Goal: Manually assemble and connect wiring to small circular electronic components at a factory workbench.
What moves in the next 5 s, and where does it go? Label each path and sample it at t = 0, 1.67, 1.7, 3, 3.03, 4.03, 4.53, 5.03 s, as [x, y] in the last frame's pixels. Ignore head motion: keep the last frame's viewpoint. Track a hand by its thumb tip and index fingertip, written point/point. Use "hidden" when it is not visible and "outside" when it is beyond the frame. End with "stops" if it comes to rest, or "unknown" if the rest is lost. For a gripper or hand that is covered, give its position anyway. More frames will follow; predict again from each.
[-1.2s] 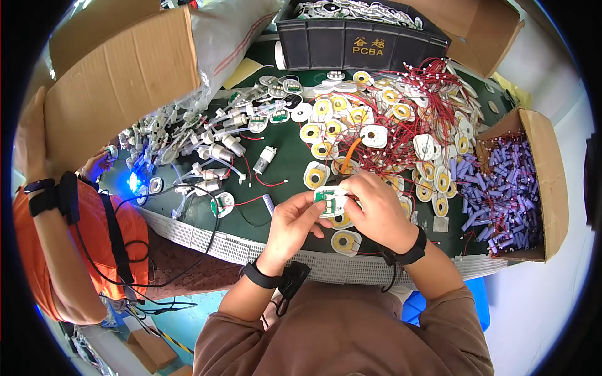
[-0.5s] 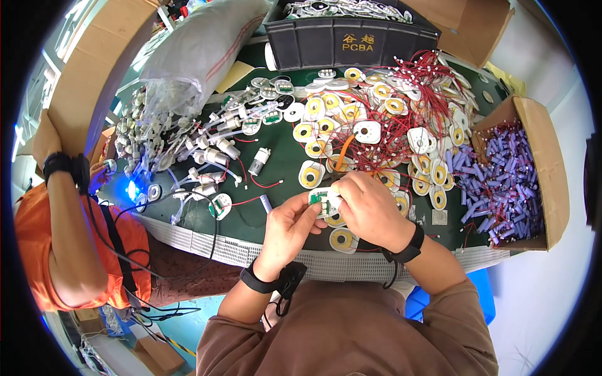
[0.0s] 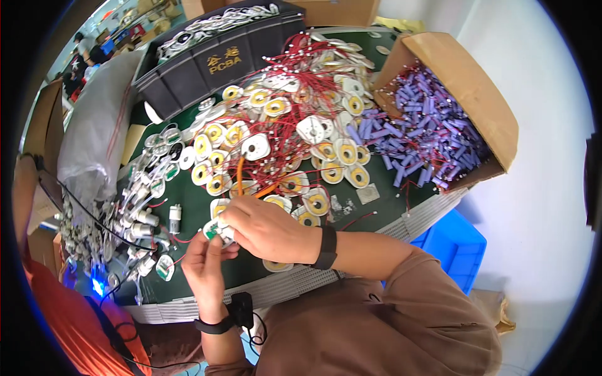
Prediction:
white plate with green circuit board: [218, 231] [236, 230] [236, 230] [233, 229] [233, 229] [207, 220] [198, 218] [37, 231]
purple battery with red wire: [195, 259] [195, 259] [195, 259] [195, 259] [195, 259] [244, 223] [234, 226] hidden
white light plate with yellow ring: [254, 247] [254, 247] [254, 247] [254, 247] [254, 247] [230, 244] [223, 249] hidden
left hand: [211, 237]/[213, 227] [235, 233]/[239, 231] [235, 233]/[239, 231] [236, 241]/[230, 230] [237, 241]/[230, 230] [200, 230]/[204, 220] [190, 230]/[193, 219] [42, 236]/[40, 233]
right hand: [238, 232]/[227, 216] [253, 228]/[246, 218] [252, 228]/[245, 219] [257, 234]/[247, 223] [258, 235]/[247, 224] [269, 194]/[263, 189] [273, 194]/[266, 189] [278, 197]/[274, 192]

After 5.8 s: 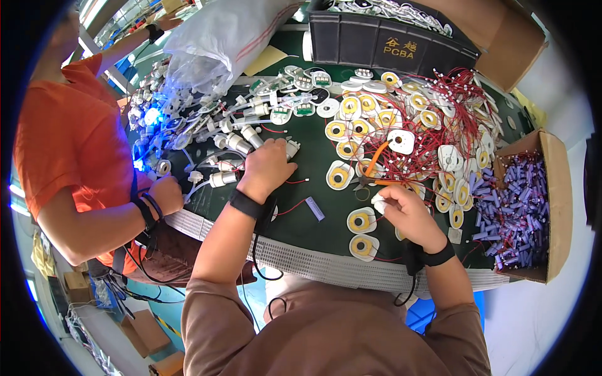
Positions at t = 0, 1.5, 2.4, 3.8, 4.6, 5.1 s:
small grey and white pump motor: [291, 149] [496, 245] [489, 198] [441, 219] hidden hidden
left hand: [290, 160]/[281, 142] [375, 200]/[374, 187] [366, 197]/[365, 187] [271, 141]/[268, 135] [330, 97]/[320, 82] [321, 151]/[312, 135]
right hand: [381, 206]/[379, 200] [508, 213]/[508, 208] [499, 174]/[500, 168] [445, 193]/[445, 189] [425, 209]/[423, 203] [407, 207]/[405, 199]

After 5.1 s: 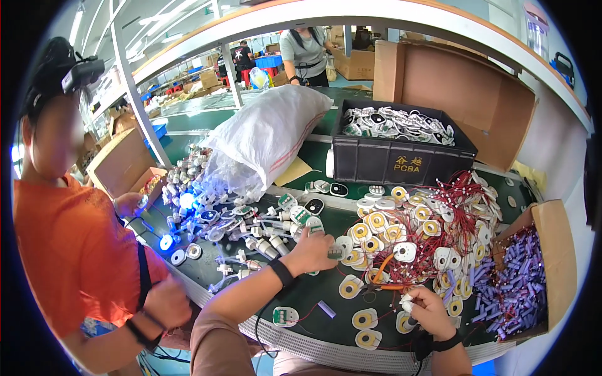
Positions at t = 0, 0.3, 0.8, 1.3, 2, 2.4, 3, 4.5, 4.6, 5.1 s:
white plate with green circuit board: [339, 249] [348, 255] [370, 305] [366, 317] [361, 305] [361, 312] [356, 303] [365, 307] stops
left hand: [335, 262]/[329, 247] [347, 274]/[343, 251] [368, 316]/[369, 285] [359, 315]/[370, 305] [358, 314]/[363, 303] [361, 317]/[363, 311] [351, 307]/[352, 286] [355, 312]/[361, 304] stops
right hand: [405, 306]/[405, 300] [392, 307]/[390, 298] [384, 322]/[381, 314] [390, 322]/[387, 314] [378, 316]/[380, 307] stops

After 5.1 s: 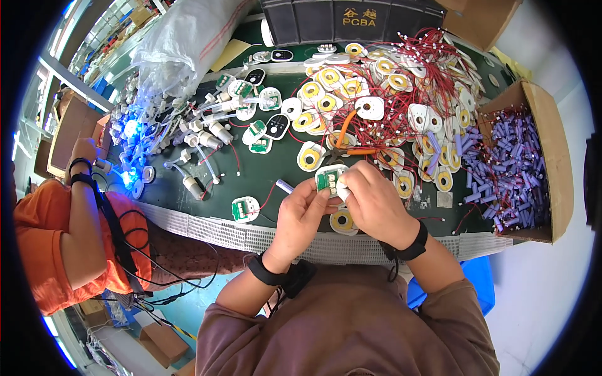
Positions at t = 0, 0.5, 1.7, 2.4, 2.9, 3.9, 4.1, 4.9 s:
white plate with green circuit board: [331, 180] [320, 165] [300, 162] [201, 182] [218, 158] [260, 143] [273, 145] [277, 151]
orange-handled pliers: [343, 144] [343, 144] [343, 144] [343, 144] [343, 144] [346, 138] [375, 111] [315, 196]
left hand: [325, 190]/[331, 181] [309, 174]/[318, 166] [287, 169]/[296, 163] [190, 178]/[195, 173] [209, 154]/[216, 156] [249, 152]/[252, 147] [263, 155]/[267, 145] [270, 161]/[276, 151]
right hand: [349, 194]/[347, 179] [346, 187]/[349, 164] [338, 193]/[333, 185] [337, 194]/[327, 186] [346, 190]/[336, 182] [357, 139]/[347, 119] [365, 119]/[365, 89] [310, 200]/[300, 201]

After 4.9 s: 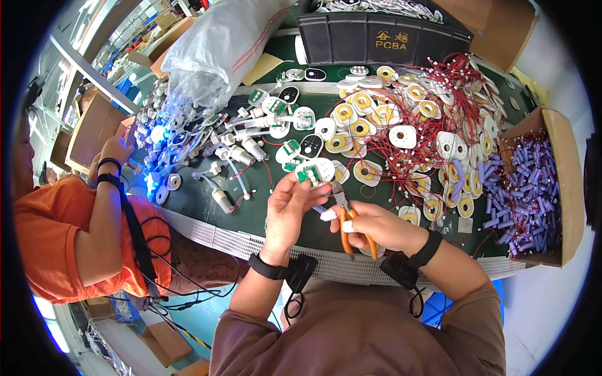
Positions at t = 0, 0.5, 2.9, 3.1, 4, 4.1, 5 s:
white plate with green circuit board: [314, 172] [307, 159] [270, 183] [237, 193] [283, 196] [298, 198] [344, 198]
small grey and white pump motor: hidden [325, 188] [304, 192] hidden hidden hidden hidden
orange-handled pliers: [348, 218] [326, 228] [329, 190] [308, 150] [336, 232] [355, 221] [401, 211]
left hand: [307, 182]/[313, 172] [301, 172]/[305, 166] [269, 198]/[260, 183] [238, 207]/[233, 193] [273, 208]/[275, 195] [288, 209]/[290, 196] [334, 207]/[336, 195]
right hand: [344, 222]/[333, 223] [323, 247]/[331, 218] [334, 200]/[326, 196] [312, 162]/[305, 164] [351, 237]/[346, 223] [368, 232]/[367, 215] [509, 232]/[514, 219]

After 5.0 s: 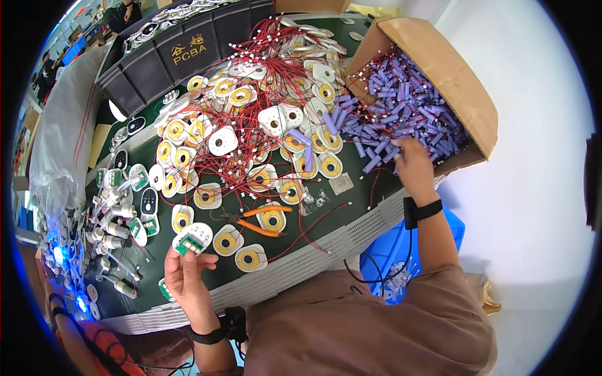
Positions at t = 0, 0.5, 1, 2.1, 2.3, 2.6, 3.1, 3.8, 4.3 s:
white plate with green circuit board: [192, 240] [196, 239] [221, 219] [203, 225] [212, 232] [208, 230] [207, 228] [202, 229] [192, 224]
purple battery with red wire: hidden [400, 170] [254, 161] hidden hidden hidden hidden hidden hidden
left hand: [186, 254]/[184, 240] [190, 253]/[188, 240] [216, 232]/[212, 217] [215, 234]/[209, 227] [211, 232]/[213, 229] [205, 238]/[206, 225] [207, 240]/[208, 226] [205, 242]/[202, 227] [192, 237]/[193, 223]
right hand: [400, 159]/[398, 145] [410, 157]/[408, 151] [311, 137]/[303, 123] [230, 228]/[209, 207] [229, 229]/[218, 221] [230, 227]/[219, 220] [229, 232]/[219, 223] [227, 232]/[213, 222] [216, 234]/[203, 214]

